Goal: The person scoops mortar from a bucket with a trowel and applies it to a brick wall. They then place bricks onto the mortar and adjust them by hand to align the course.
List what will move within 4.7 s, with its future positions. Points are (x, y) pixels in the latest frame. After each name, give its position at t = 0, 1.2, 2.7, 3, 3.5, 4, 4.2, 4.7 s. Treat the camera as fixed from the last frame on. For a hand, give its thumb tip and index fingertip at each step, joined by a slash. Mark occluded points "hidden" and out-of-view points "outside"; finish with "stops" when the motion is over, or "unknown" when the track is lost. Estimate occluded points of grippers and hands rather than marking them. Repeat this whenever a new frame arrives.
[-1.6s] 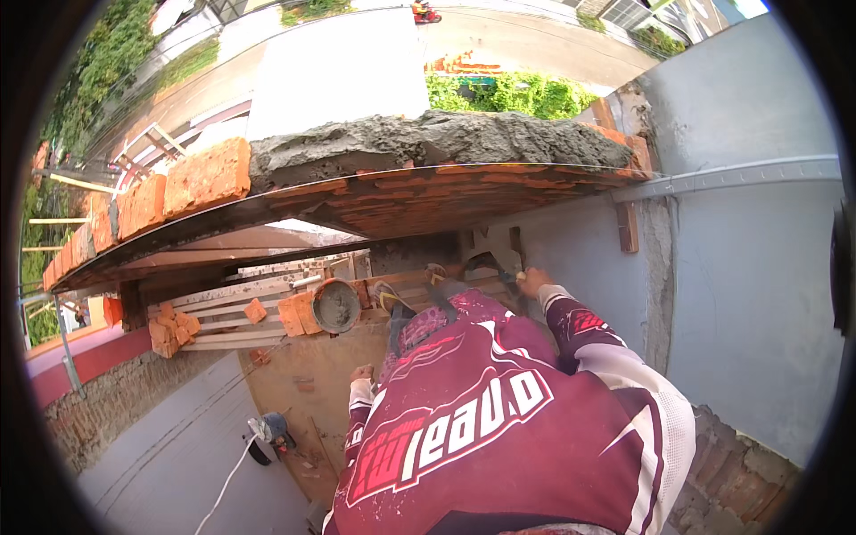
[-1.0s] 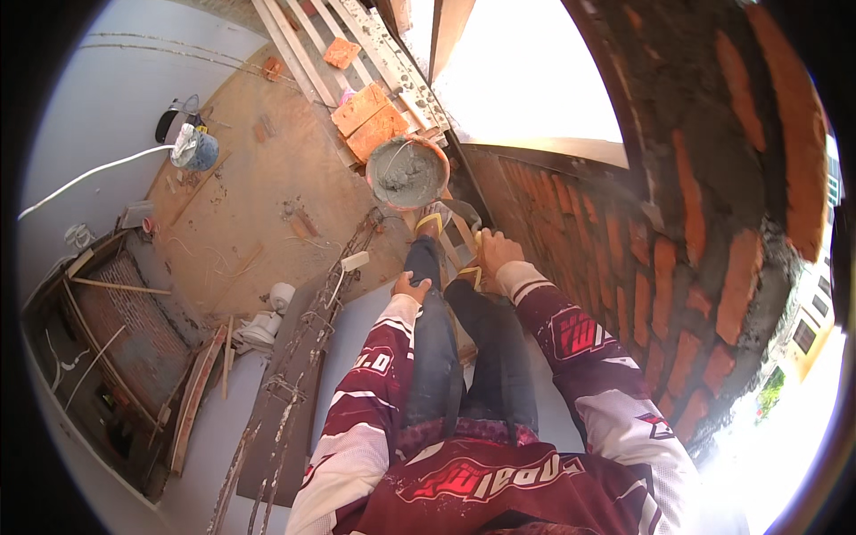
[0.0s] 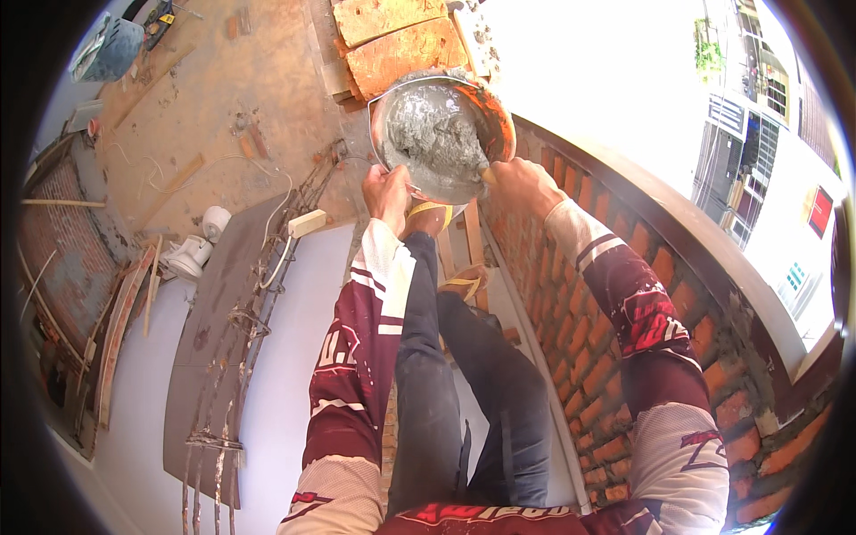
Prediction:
wooden-handled trowel: (475, 167) (483, 176) (472, 172) (461, 180) (479, 123) (581, 273) (612, 369) (594, 473)
left hand: (401, 168)/(397, 168) (395, 173)/(391, 177) (401, 176)/(401, 182) (397, 172)/(397, 178) (356, 246)/(348, 249) (336, 233)/(330, 230) (354, 191)/(347, 189) (493, 133)/(479, 130)
right hand: (494, 182)/(498, 181) (514, 192)/(514, 200) (471, 195)/(475, 194) (472, 194)/(478, 196) (501, 148)/(498, 148) (587, 323)/(580, 308) (596, 410)/(591, 390) (573, 492)/(565, 487)

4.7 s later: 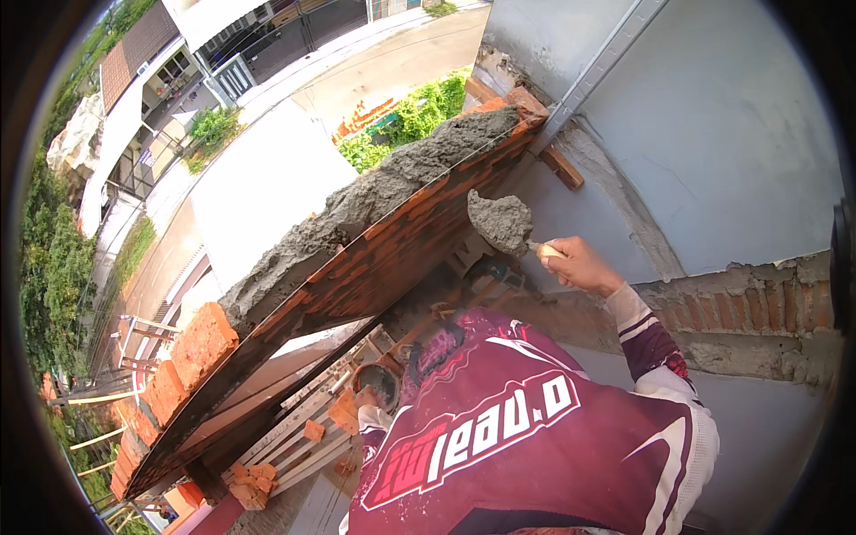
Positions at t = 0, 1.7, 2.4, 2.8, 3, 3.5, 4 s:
orange mortar bucket: (376, 385) (376, 385) (376, 385) (376, 385) (379, 385) (363, 388) (370, 419)
wooden-handled trowel: (519, 238) (585, 188) (524, 260) (493, 245) (487, 246) (476, 268) (382, 368)
left hand: (367, 382)/(371, 384) (381, 404)/(383, 406) (432, 390)/(430, 396) (405, 379)/(421, 383) (399, 388)/(414, 386) (383, 391)/(393, 395) (395, 429)/(398, 436)
right hand: (543, 260)/(544, 266) (608, 194)/(592, 197) (531, 260)/(539, 258) (500, 244)/(508, 238) (493, 246)/(501, 240) (484, 269)/(488, 262) (402, 357)/(388, 351)

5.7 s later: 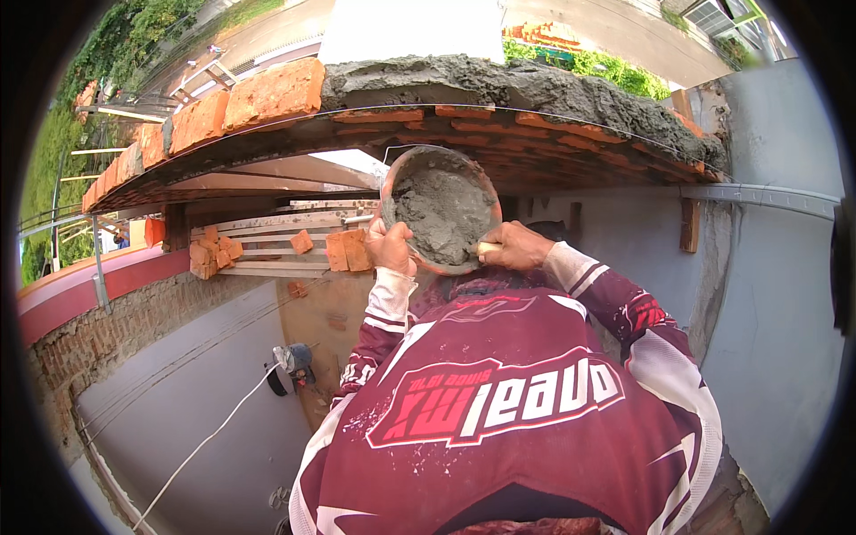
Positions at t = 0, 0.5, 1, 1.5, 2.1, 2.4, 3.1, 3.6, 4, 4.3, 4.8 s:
orange mortar bucket: (440, 210) (454, 209) (426, 217) (405, 225) (404, 233) (401, 228) (438, 214) (463, 212) (467, 211) (476, 212) (461, 216)
wooden-handled trowel: (468, 246) (562, 211) (729, 155) (736, 175) (674, 201) (667, 189) (564, 206) (487, 220) (488, 247) (506, 249) (659, 203)
left hand: (403, 228)/(398, 217) (409, 227)/(406, 216) (389, 240)/(380, 229) (371, 248)/(360, 246) (370, 256)/(358, 255) (365, 249)/(355, 249) (403, 234)/(395, 222) (425, 232)/(419, 215) (431, 227)/(418, 200) (433, 229)/(427, 216) (418, 230)/(411, 221)
right hand: (483, 258)/(484, 255) (593, 236)/(590, 238) (742, 176)/(746, 174) (754, 194)/(756, 199) (685, 239)/(691, 228) (662, 219)/(672, 213) (583, 238)/(589, 227) (521, 232)/(521, 221) (501, 255)/(509, 250) (523, 259)/(527, 256) (680, 228)/(660, 232)

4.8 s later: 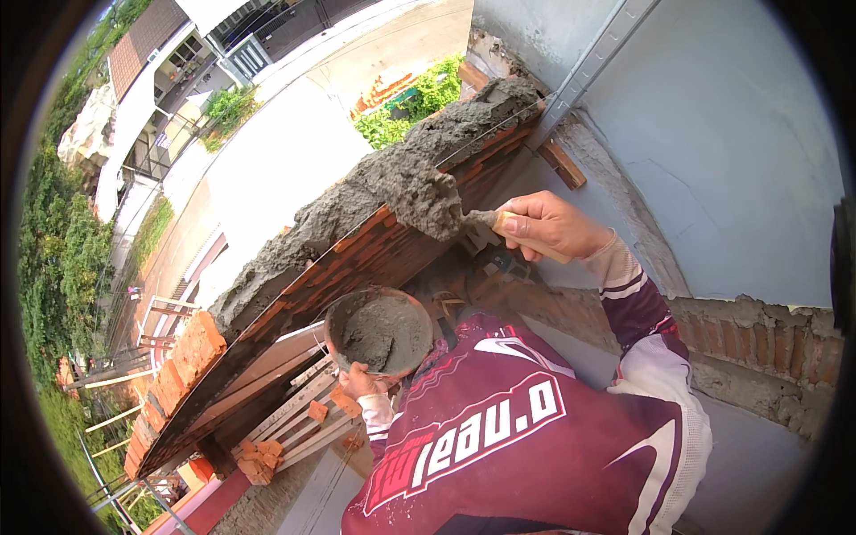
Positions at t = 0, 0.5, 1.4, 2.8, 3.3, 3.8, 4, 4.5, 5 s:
orange mortar bucket: (379, 333) (366, 340) (365, 331) (365, 338) (362, 343) (365, 330) (363, 327) (366, 334) (363, 349)
wooden-handled trowel: (471, 217) (529, 114) (394, 323) (527, 134) (431, 235) (386, 343) (398, 331) (404, 325) (492, 126)
left hand: (359, 365)/(350, 361) (350, 374)/(343, 377) (352, 366)/(333, 351) (343, 372)/(336, 372) (343, 378)/(334, 374) (348, 361)/(324, 344) (350, 359)/(326, 343) (348, 372)/(338, 366) (345, 383)/(337, 380)
right hand: (504, 219)/(498, 233) (549, 111)/(513, 110) (420, 315)/(415, 309) (544, 129)/(524, 146) (479, 238)/(472, 245) (410, 334)/(412, 326) (415, 329)/(417, 318) (432, 320)/(439, 316) (516, 133)/(513, 121)

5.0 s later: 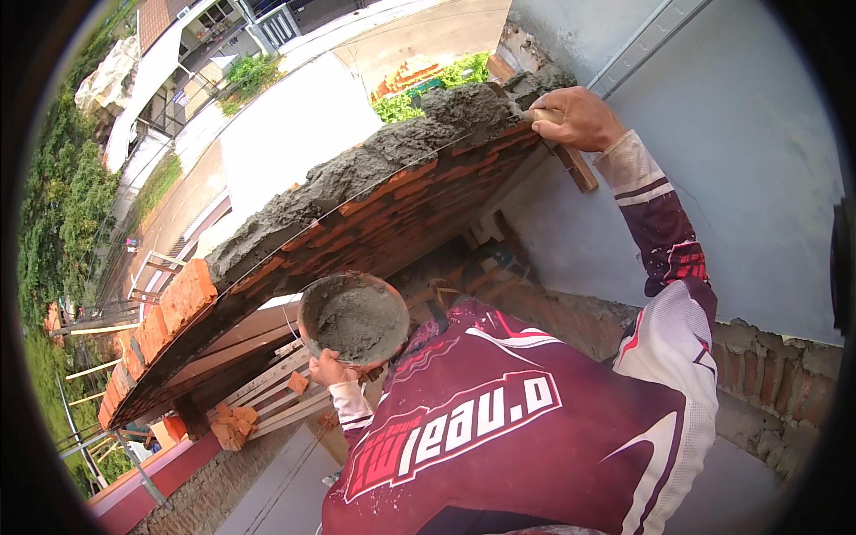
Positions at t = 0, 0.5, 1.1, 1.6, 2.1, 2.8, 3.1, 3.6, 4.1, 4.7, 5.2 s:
orange mortar bucket: (353, 321) (348, 334) (343, 332) (332, 329) (333, 328) (332, 326) (336, 323) (338, 329) (336, 356) (332, 350) (334, 339)
wooden-handled trowel: (515, 114) (540, 93) (435, 179) (364, 321) (365, 328) (359, 316) (375, 326) (344, 291) (451, 106) (467, 119) (364, 282)
left hand: (331, 352)/(323, 348) (329, 367)/(321, 367) (329, 362)/(322, 364) (321, 358)/(301, 343) (319, 360)/(297, 345) (320, 356)/(302, 342) (323, 347)/(309, 337) (324, 368)/(318, 370) (326, 390)/(322, 392) (321, 386)/(316, 386) (320, 369)/(311, 364)
right hand: (537, 124)/(535, 112) (574, 104)/(586, 106) (483, 206)/(477, 185) (388, 312)/(393, 307) (393, 325)/(390, 317) (383, 311)/(374, 301) (386, 325)/(392, 314) (372, 281)/(381, 274) (488, 117)/(494, 111) (494, 117)/(510, 113) (403, 288)/(398, 272)

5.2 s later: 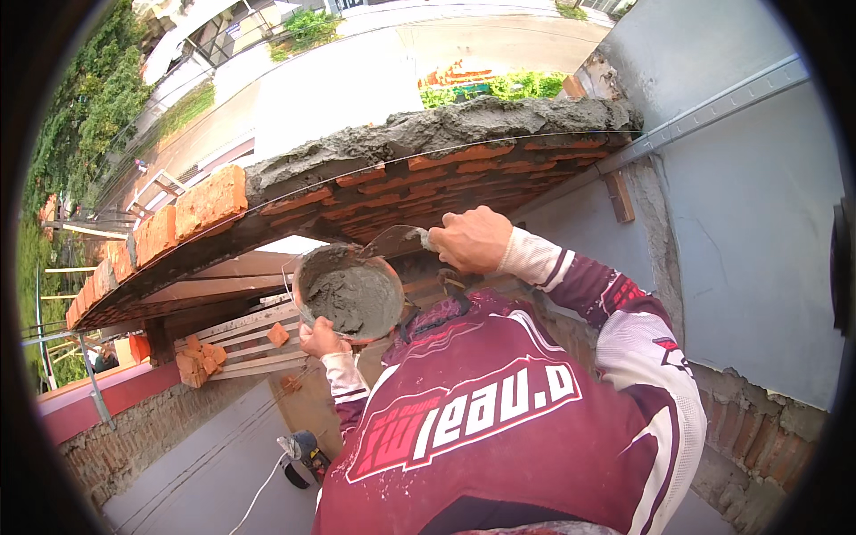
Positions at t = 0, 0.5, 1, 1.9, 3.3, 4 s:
orange mortar bucket: (348, 293) (360, 289) (349, 287) (340, 334) (405, 376) (416, 367)
wooden-handled trowel: (411, 238) (400, 293) (380, 265) (345, 169) (408, 361) (412, 352)
left hand: (324, 320)/(315, 312) (333, 305)/(318, 288) (333, 312)/(311, 297) (333, 364)/(329, 372) (442, 392)/(435, 397) (446, 377)/(442, 383)
right hand: (448, 254)/(446, 238) (414, 299)/(417, 297) (407, 272)/(410, 265) (364, 183)/(369, 181) (367, 305)/(364, 299) (343, 320)/(318, 327)

